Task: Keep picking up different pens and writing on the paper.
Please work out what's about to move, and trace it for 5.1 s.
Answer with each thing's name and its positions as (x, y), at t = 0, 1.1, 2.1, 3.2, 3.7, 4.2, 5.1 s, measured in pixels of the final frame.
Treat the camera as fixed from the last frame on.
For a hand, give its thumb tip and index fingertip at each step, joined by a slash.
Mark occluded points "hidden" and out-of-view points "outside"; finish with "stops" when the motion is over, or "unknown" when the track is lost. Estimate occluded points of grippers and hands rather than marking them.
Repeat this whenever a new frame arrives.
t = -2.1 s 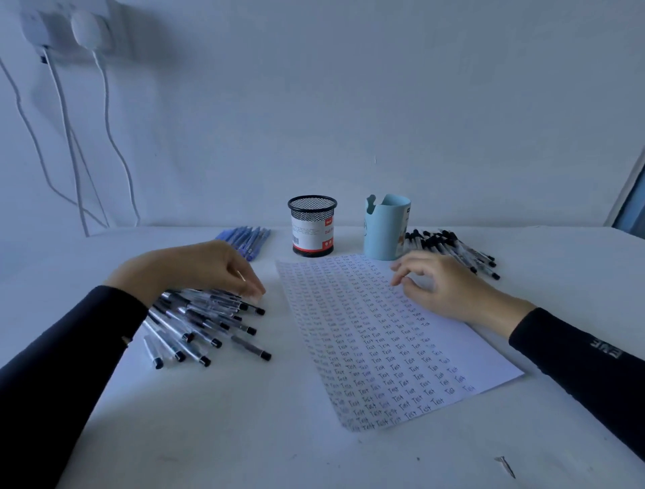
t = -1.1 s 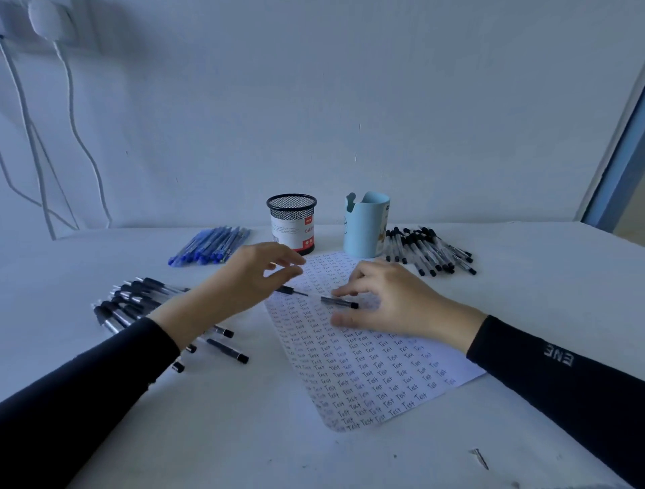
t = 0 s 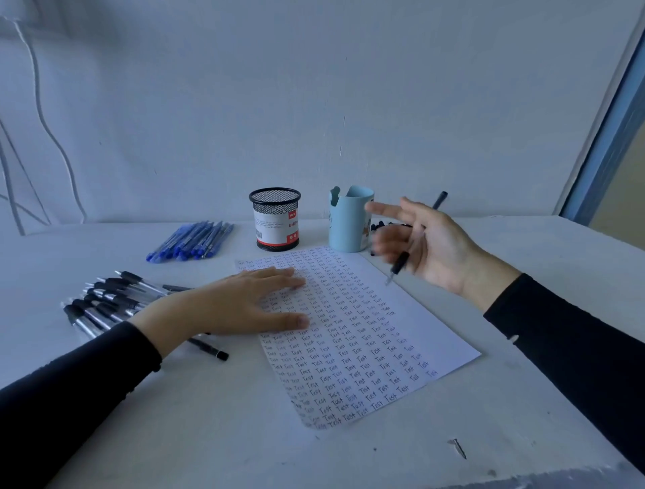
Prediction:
clear pen with black grip: (416, 238) (422, 265) (422, 264) (418, 260) (423, 214) hidden hidden
left hand: (305, 322)/(310, 278) (304, 322)/(313, 282) (306, 322)/(314, 283) (305, 323)/(314, 284) (305, 322)/(313, 282) (304, 321)/(313, 279) (219, 294)/(219, 293)
right hand: (399, 198)/(364, 211) (382, 288)/(410, 300) (385, 293)/(415, 300) (408, 235)/(387, 244) (419, 219)/(414, 217) (409, 244)/(396, 236) (376, 273)/(363, 280)

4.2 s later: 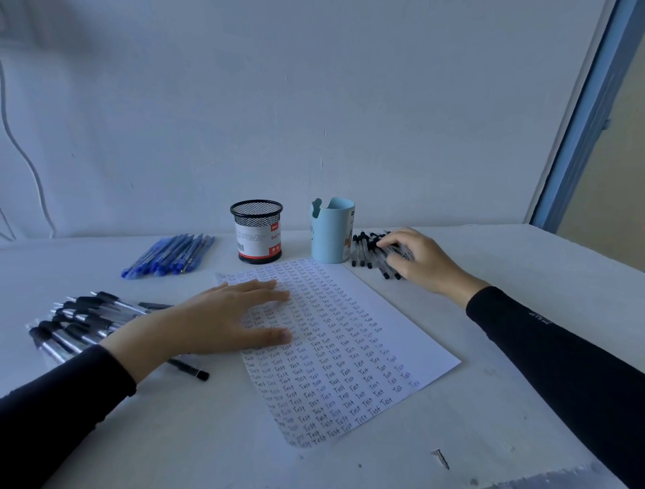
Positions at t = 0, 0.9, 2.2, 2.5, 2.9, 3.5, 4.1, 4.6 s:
clear pen with black grip: hidden (156, 311) (279, 307) (322, 279) (398, 273) (380, 244) (414, 288) (409, 278)
left hand: (286, 336)/(296, 292) (199, 310)/(199, 310) (270, 288)/(270, 282) (265, 304)/(268, 289) (270, 316)/(274, 289) stops
right hand: (390, 255)/(377, 247) (359, 284)/(345, 292) (298, 325)/(297, 305) (351, 245)/(347, 253) (389, 220)/(354, 238) (378, 238)/(344, 254) (370, 291)/(360, 294) (368, 303)/(397, 314)

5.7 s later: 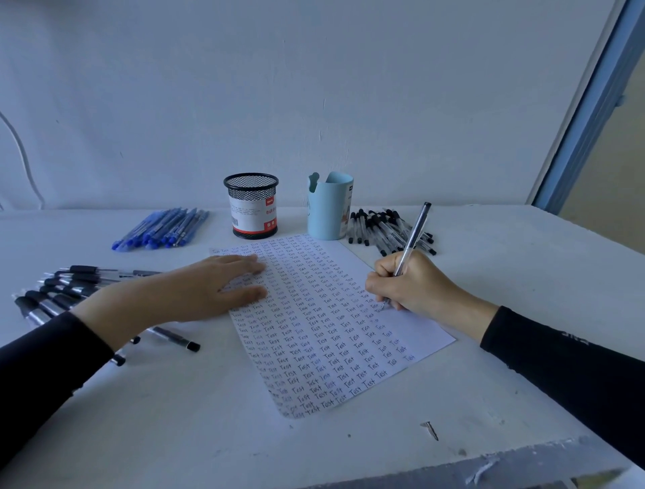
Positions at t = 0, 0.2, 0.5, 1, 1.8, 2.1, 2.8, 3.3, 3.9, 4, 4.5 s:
clear pen with black grip: (406, 254) (407, 254) (407, 253) (401, 245) (398, 216) hidden hidden hidden hidden hidden hidden
clear pen with black grip: hidden hidden hidden hidden hidden hidden (139, 288) (265, 288) (297, 253) (329, 237) (393, 258)
left hand: (263, 291)/(268, 263) (264, 291)/(269, 264) (264, 291)/(269, 263) (264, 291)/(269, 264) (264, 291)/(269, 263) (263, 288)/(269, 263) (181, 293)/(182, 286) (288, 281)/(295, 267) (258, 256)/(259, 248) (272, 282)/(270, 262) (272, 310)/(278, 266)
right hand: (369, 284)/(397, 290) (369, 280)/(394, 291) (369, 282)/(389, 294) (397, 218)/(375, 232) (395, 223)/(393, 217) (380, 227)/(378, 231) (339, 263)/(331, 265) (338, 261)/(329, 261) (330, 229)/(330, 237) (361, 201)/(358, 206) (388, 207)/(366, 211)

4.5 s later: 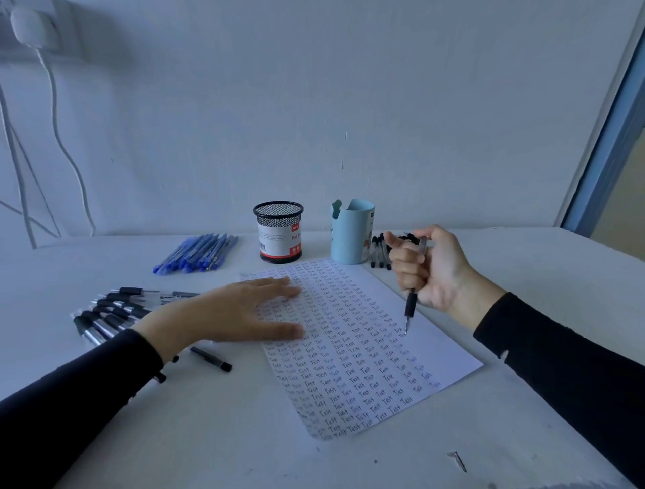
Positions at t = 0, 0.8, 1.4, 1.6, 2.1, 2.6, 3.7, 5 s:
clear pen with black grip: (415, 283) (377, 293) (401, 273) (425, 284) (423, 278) (422, 280) (423, 278) hidden
sheet of paper with handwriting: (348, 343) (345, 343) (339, 337) stops
right hand: (409, 234)/(388, 238) (362, 305)/(364, 300) (378, 266)/(357, 260) (360, 298)/(379, 308) (382, 301)/(411, 310) (382, 305)/(408, 315) (389, 299)/(412, 313) (407, 254)/(410, 255)

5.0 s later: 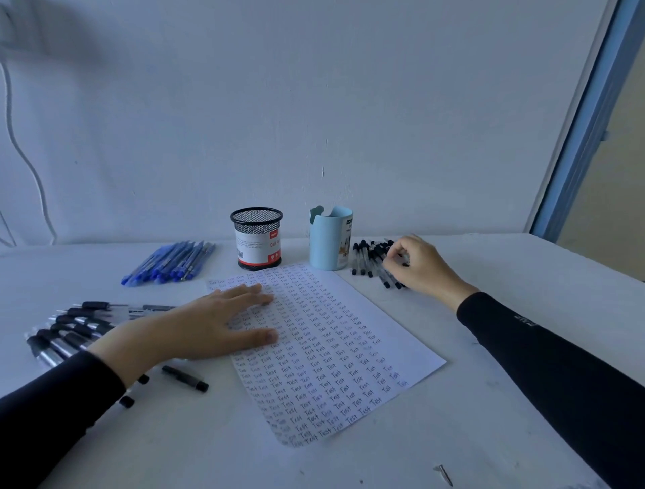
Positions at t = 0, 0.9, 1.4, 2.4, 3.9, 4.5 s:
clear pen with black grip: hidden (151, 313) (261, 306) (390, 283) (405, 287) (406, 288)
left hand: (275, 336)/(278, 296) (177, 313)/(181, 308) (286, 318)/(283, 311) (280, 349)/(283, 298) (275, 340)/(282, 301) (275, 340)/(281, 299)
right hand: (388, 261)/(391, 262) (335, 300)/(330, 303) (337, 296)/(331, 297) (385, 230)/(363, 242) (365, 312)/(395, 321) (366, 318)/(398, 326)

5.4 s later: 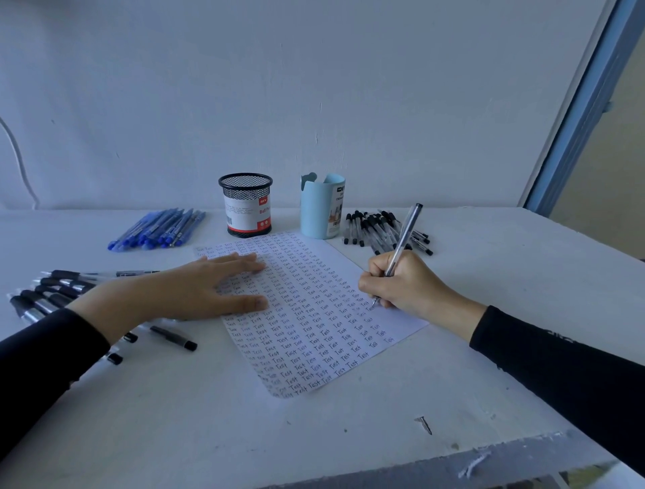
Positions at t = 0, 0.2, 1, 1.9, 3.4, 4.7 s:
clear pen with black grip: (397, 254) (405, 249) (394, 181) hidden hidden hidden
clear pen with black grip: hidden hidden hidden (134, 272) (396, 233) (399, 255)
left hand: (263, 302)/(273, 265) (263, 303)/(272, 266) (262, 303)/(273, 266) (163, 274)/(166, 272) (268, 293)/(274, 265) (276, 314)/(290, 277)
right hand: (362, 282)/(387, 288) (365, 266)/(385, 285) (392, 180)/(384, 176) (358, 229)/(342, 237) (402, 176)/(368, 203) (355, 279)/(388, 284)

